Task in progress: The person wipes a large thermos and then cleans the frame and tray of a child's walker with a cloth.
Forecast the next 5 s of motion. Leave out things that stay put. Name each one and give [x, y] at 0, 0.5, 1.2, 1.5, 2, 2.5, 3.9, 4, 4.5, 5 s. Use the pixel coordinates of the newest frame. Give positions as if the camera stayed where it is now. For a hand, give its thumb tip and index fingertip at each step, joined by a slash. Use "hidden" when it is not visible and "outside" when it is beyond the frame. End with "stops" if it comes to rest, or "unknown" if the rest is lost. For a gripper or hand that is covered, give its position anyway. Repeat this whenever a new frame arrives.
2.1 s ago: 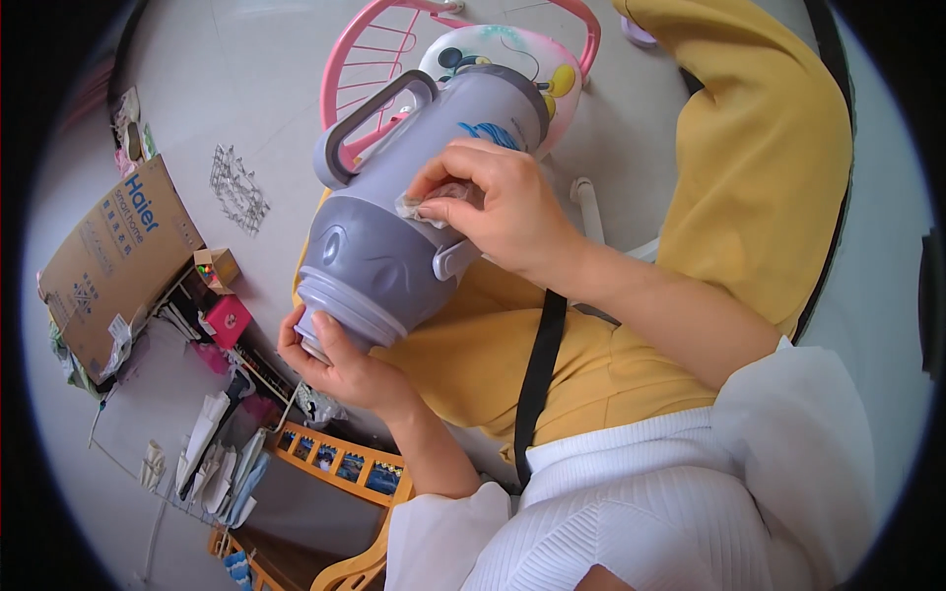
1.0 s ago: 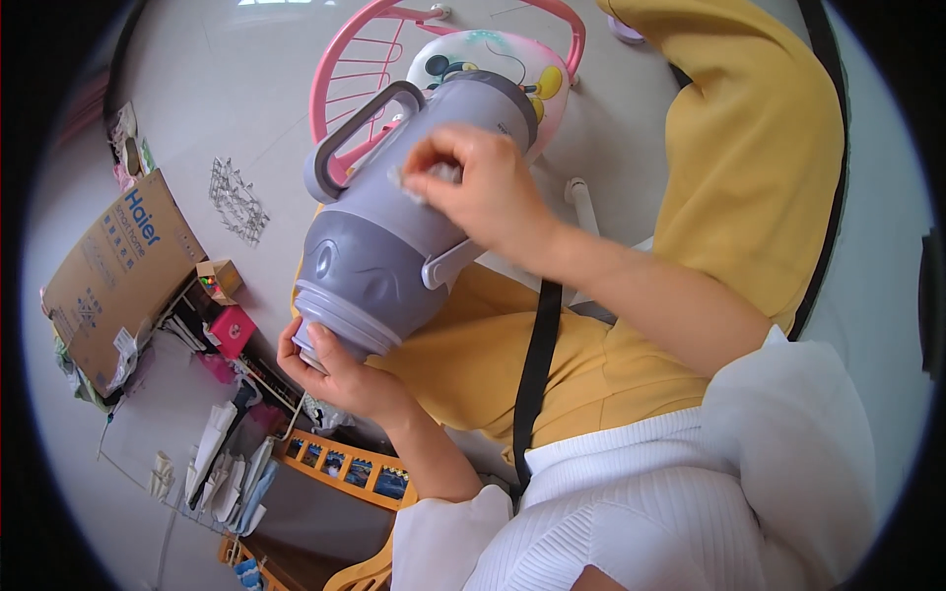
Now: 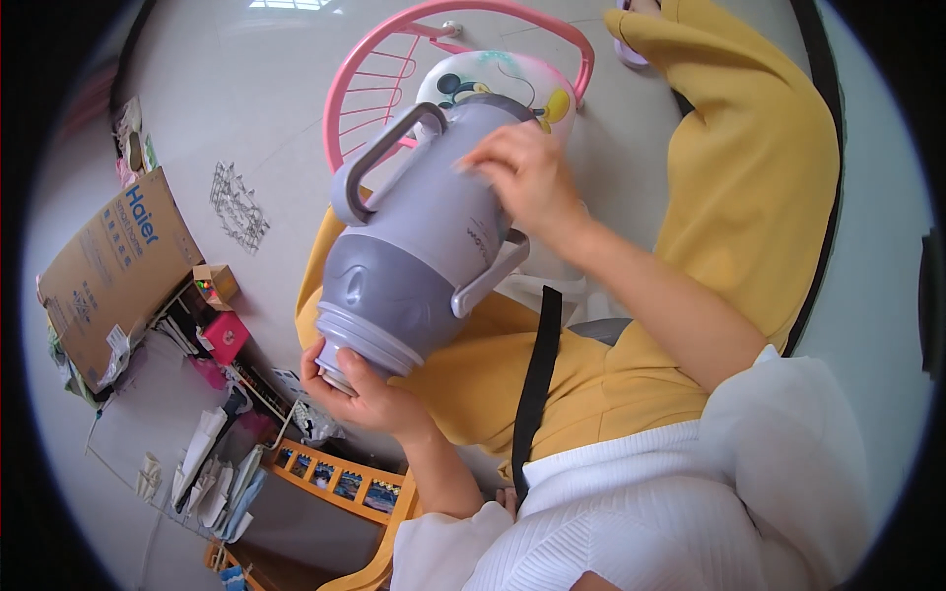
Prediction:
large lavender thermos: [424, 233] [436, 239] [440, 241] [435, 240] [430, 238] [431, 240] [440, 243] [442, 241] [437, 243] [436, 247]
small white cloth: [466, 165] [408, 201] [433, 180] [432, 222] [438, 246] [448, 251] [485, 250] [460, 237] [471, 249] [468, 254]
left hand: [333, 354]/[320, 344] [358, 368]/[338, 354] [363, 367]/[339, 353] [362, 368]/[338, 354] [367, 363]/[342, 350] [381, 365]/[351, 352] [420, 364]/[378, 354] [421, 363]/[378, 354] [413, 363]/[374, 350] [412, 367]/[374, 356]
right hand: [475, 172]/[471, 166] [436, 193]/[418, 192] [450, 176]/[435, 174] [463, 220]/[442, 225] [451, 250]/[450, 245] [445, 241]/[449, 238] [472, 237]/[483, 233] [459, 230]/[471, 226] [463, 234]/[471, 232] [457, 241]/[470, 236]

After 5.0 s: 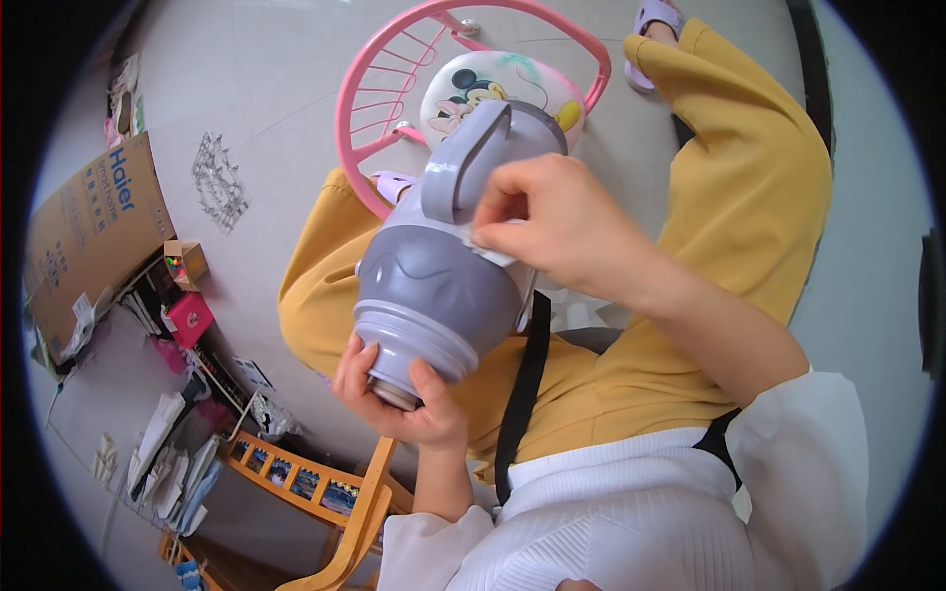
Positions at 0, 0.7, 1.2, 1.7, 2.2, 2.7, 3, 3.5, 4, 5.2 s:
small white cloth: [486, 247] [446, 228] [517, 199] [481, 242] [493, 256] [495, 263] [495, 268] [493, 261] [540, 300] [521, 240]
left hand: [412, 361]/[370, 346] [408, 360]/[366, 344] [410, 366]/[366, 350] [421, 370]/[376, 353] [427, 373]/[378, 358] [422, 374]/[377, 357] [426, 375]/[380, 360] [438, 376]/[387, 360] [409, 370]/[362, 355] [412, 374]/[364, 358]
right hand: [477, 232]/[489, 228] [459, 215]/[460, 206] [539, 220]/[529, 208] [503, 260]/[502, 252] [487, 247]/[493, 230] [486, 247]/[497, 245] [487, 249]/[499, 249] [484, 243]/[502, 241] [529, 277]/[544, 274] [542, 238]/[521, 236]

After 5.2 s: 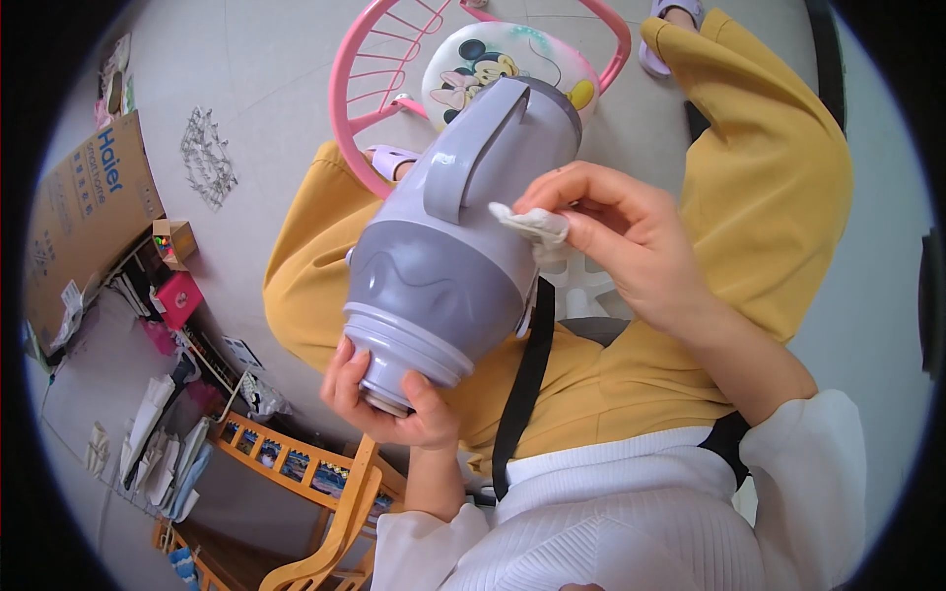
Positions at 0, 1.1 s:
small white cloth: [534, 228] [512, 239]
right hand: [557, 226]/[534, 223] [513, 235]/[513, 222]

